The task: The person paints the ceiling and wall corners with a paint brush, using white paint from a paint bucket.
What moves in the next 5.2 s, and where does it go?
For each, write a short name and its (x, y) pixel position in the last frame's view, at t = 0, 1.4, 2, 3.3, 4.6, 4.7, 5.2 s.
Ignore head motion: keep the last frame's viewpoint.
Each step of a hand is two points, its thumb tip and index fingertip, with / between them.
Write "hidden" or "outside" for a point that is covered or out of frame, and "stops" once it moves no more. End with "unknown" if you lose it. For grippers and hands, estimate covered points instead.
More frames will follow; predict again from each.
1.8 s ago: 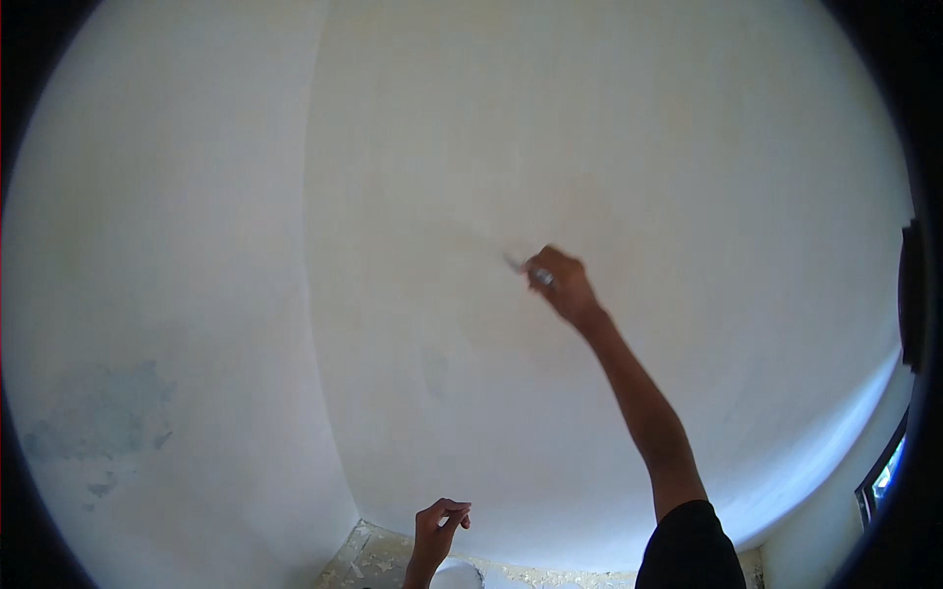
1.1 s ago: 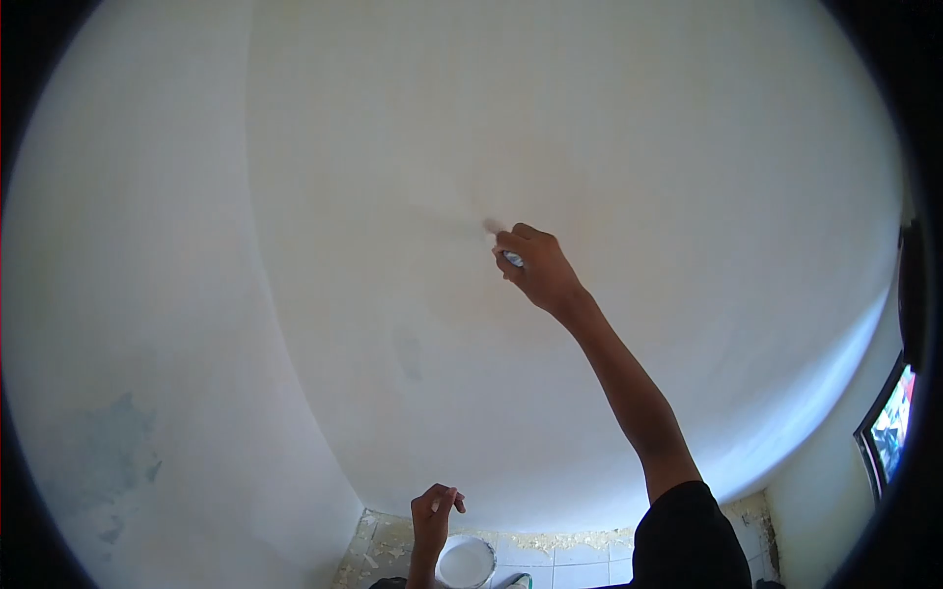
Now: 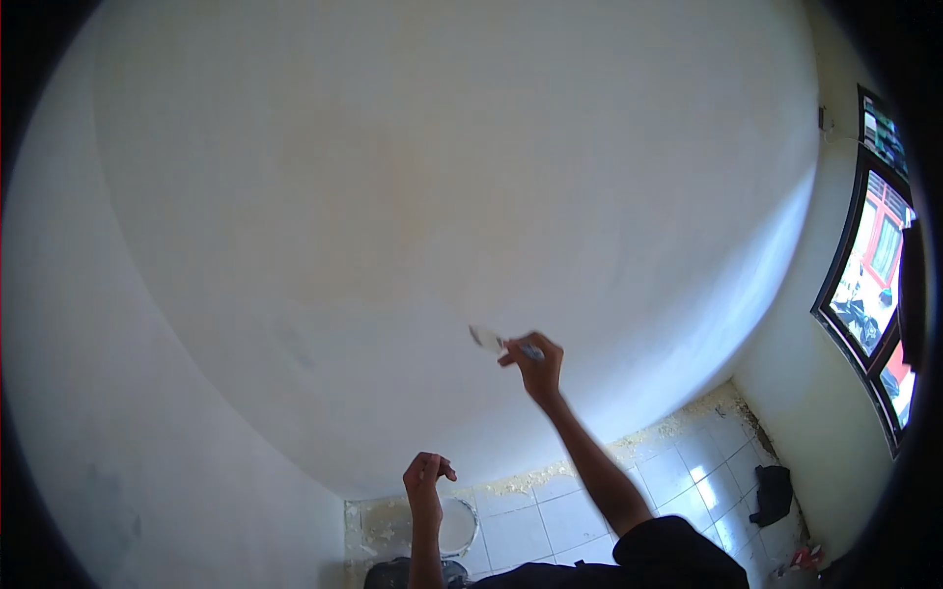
paint brush: (500, 343) (661, 557) (742, 569) (815, 524) (747, 517) (739, 509) (644, 499)
left hand: (435, 456)/(444, 465) (666, 587)/(666, 587) outside (810, 552)/(813, 549) (751, 548)/(753, 545) (741, 545)/(742, 540) (678, 533)/(663, 523)
right hand: (509, 345)/(513, 350) (692, 556)/(685, 560) (763, 572)/(762, 573) (827, 526)/(823, 529) (770, 512)/(764, 517) (764, 505)/(757, 510) (681, 499)/(667, 502)

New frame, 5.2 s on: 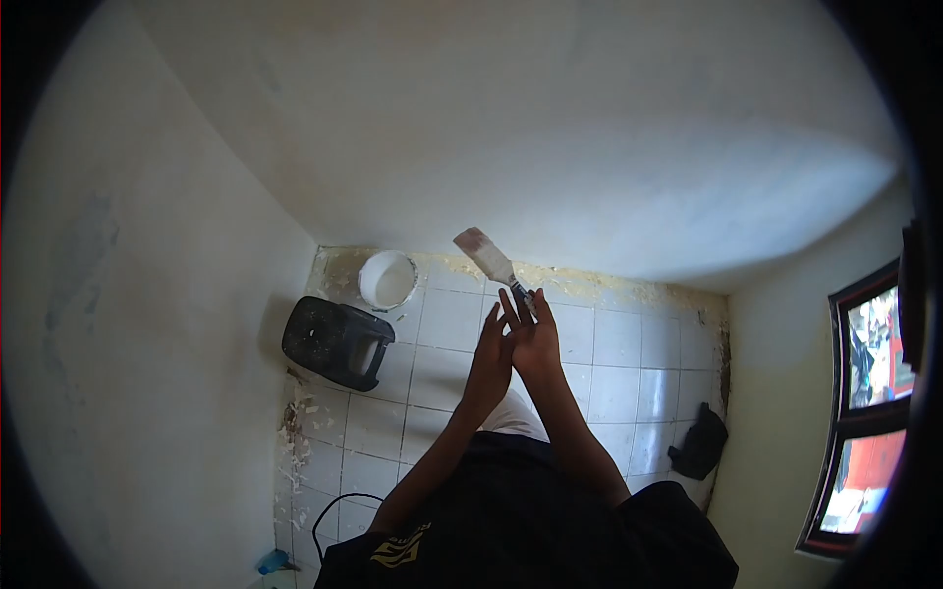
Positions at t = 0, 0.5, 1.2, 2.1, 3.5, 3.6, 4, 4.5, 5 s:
paint brush: (497, 265) (425, 198) (435, 258) (414, 258) (352, 213) (356, 213) (363, 229) (388, 285) (386, 290)
left hand: (513, 333)/(507, 312) (454, 219)/(448, 209) (393, 300)/(394, 309) (372, 277)/(378, 279) (388, 302)/(390, 307) (388, 301)/(390, 305) (387, 302)/(389, 306) (396, 316)/(397, 321) (397, 317)/(399, 322)
right hand: (540, 294)/(528, 292) (452, 199)/(448, 208) (450, 256)/(451, 260) (428, 255)/(428, 259) (350, 208)/(339, 191) (353, 204)/(340, 188) (355, 225)/(355, 219) (385, 284)/(389, 284) (385, 288)/(387, 287)

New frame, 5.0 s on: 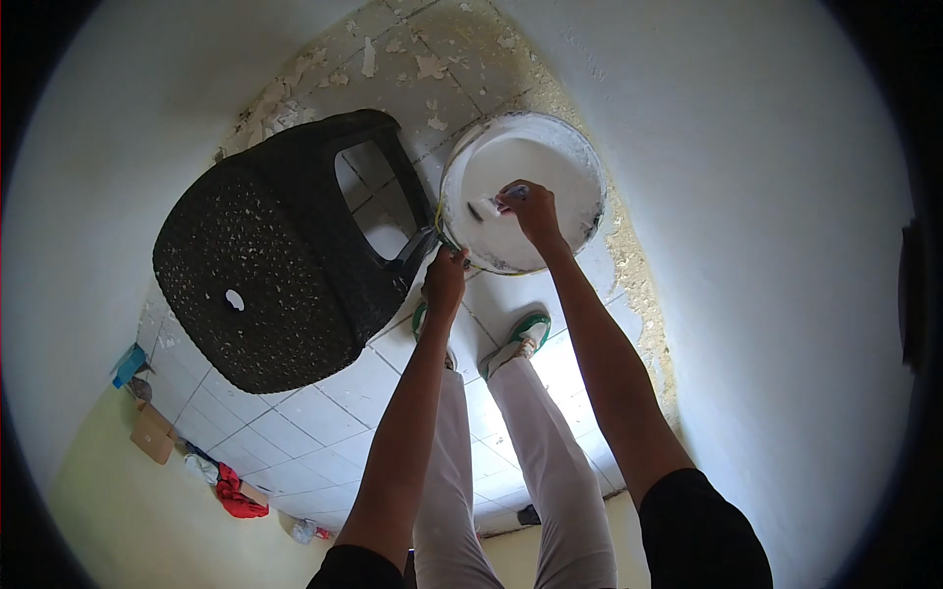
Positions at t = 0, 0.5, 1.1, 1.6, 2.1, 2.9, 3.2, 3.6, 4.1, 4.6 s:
paint brush: (497, 203) (501, 207) (514, 199) (521, 210) (505, 225) hidden hidden hidden hidden hidden
left hand: (463, 253)/(458, 256) (463, 250)/(460, 257) (464, 252)/(459, 255) (464, 249)/(461, 253) (462, 250)/(459, 254) (498, 296)/(499, 271) (467, 291)/(476, 262) (397, 272)/(405, 243) (417, 278)/(433, 262) (368, 236)/(388, 226)
right hand: (500, 196)/(504, 194) (506, 208)/(509, 203) (517, 202)/(521, 196) (524, 215)/(535, 211) (503, 238)/(503, 229) unknown

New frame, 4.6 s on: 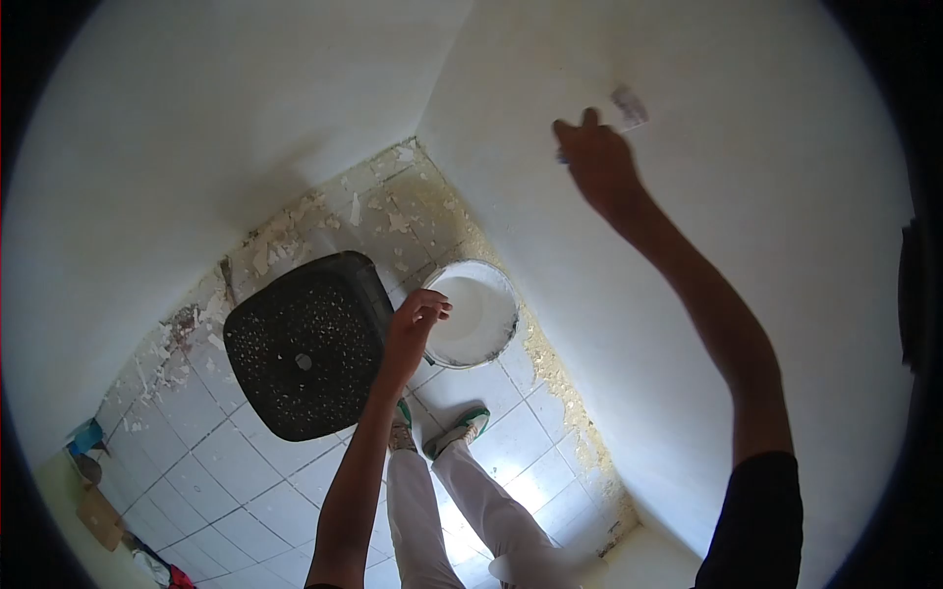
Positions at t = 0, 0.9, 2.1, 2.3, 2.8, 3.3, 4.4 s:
paint brush: (610, 124) (583, 116) (623, 174) (766, 148) (559, 229) (611, 158) (565, 193)
left hand: (438, 307)/(444, 304) (413, 321)/(420, 317) (425, 352)/(430, 342) (434, 340)/(439, 330) (462, 330)/(467, 324) (465, 321)/(471, 314) (446, 335)/(451, 330)
right hand: (567, 147)/(570, 137) (526, 150)/(531, 141) (622, 180)/(620, 162) (746, 165)/(750, 152) (556, 227)/(549, 213) (565, 184)/(571, 174) (531, 215)/(533, 213)

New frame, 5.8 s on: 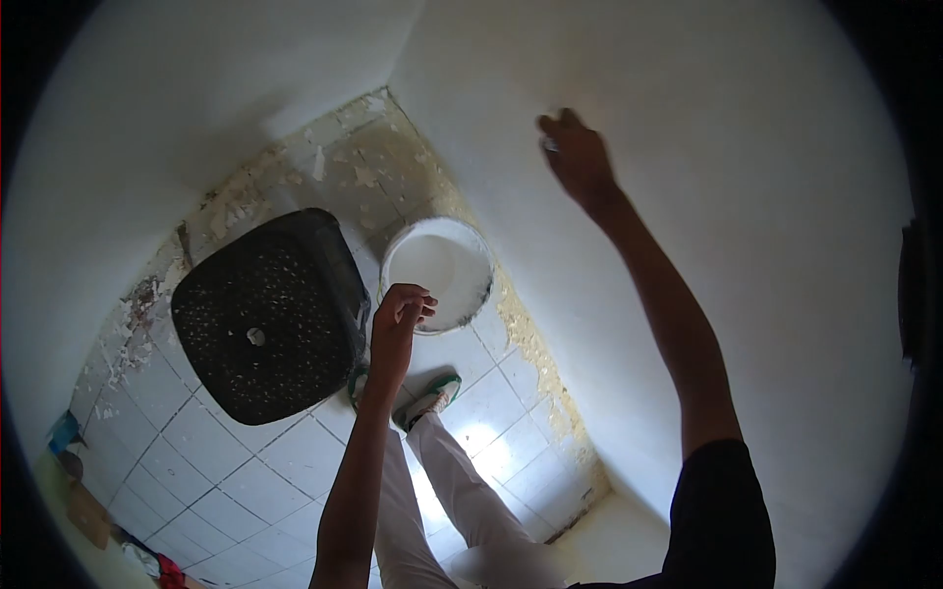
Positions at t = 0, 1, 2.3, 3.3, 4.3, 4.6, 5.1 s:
paint brush: (553, 144) (458, 260) (587, 424) hidden hidden hidden outside
white paint bucket: (438, 275) (434, 274) (525, 398) (637, 574) (661, 583) outside outside
left hand: (421, 301)/(426, 296) (399, 306)/(377, 301) (531, 380)/(516, 407) (686, 587)/(674, 564) outside/(703, 588) outside outside
right hand: (551, 142)/(540, 123) (454, 271)/(457, 262) (593, 430)/(580, 424) (651, 558)/(646, 541) (680, 548)/(673, 546) (692, 579)/(686, 580) outside

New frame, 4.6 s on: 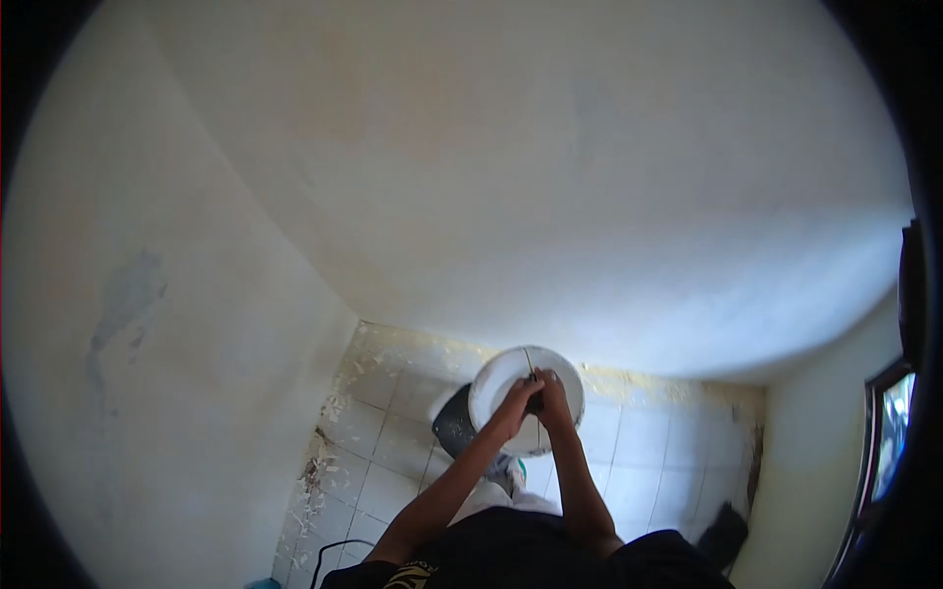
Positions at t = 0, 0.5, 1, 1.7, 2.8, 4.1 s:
paint brush: hidden (531, 371) (532, 376) (566, 382) (549, 445) hidden
white paint bucket: (526, 401) (519, 414) (524, 410) (552, 438) (532, 497) (624, 457)
left hand: (539, 381)/(543, 380) (534, 392)/(543, 389) (529, 391)/(538, 388) (562, 406)/(572, 407) (535, 450)/(531, 463) (638, 417)/(626, 429)
right hand: (538, 374)/(536, 378) (539, 372)/(538, 380) (533, 375)/(532, 382) (567, 391)/(566, 395) (564, 444)/(558, 442) (667, 424)/(653, 430)

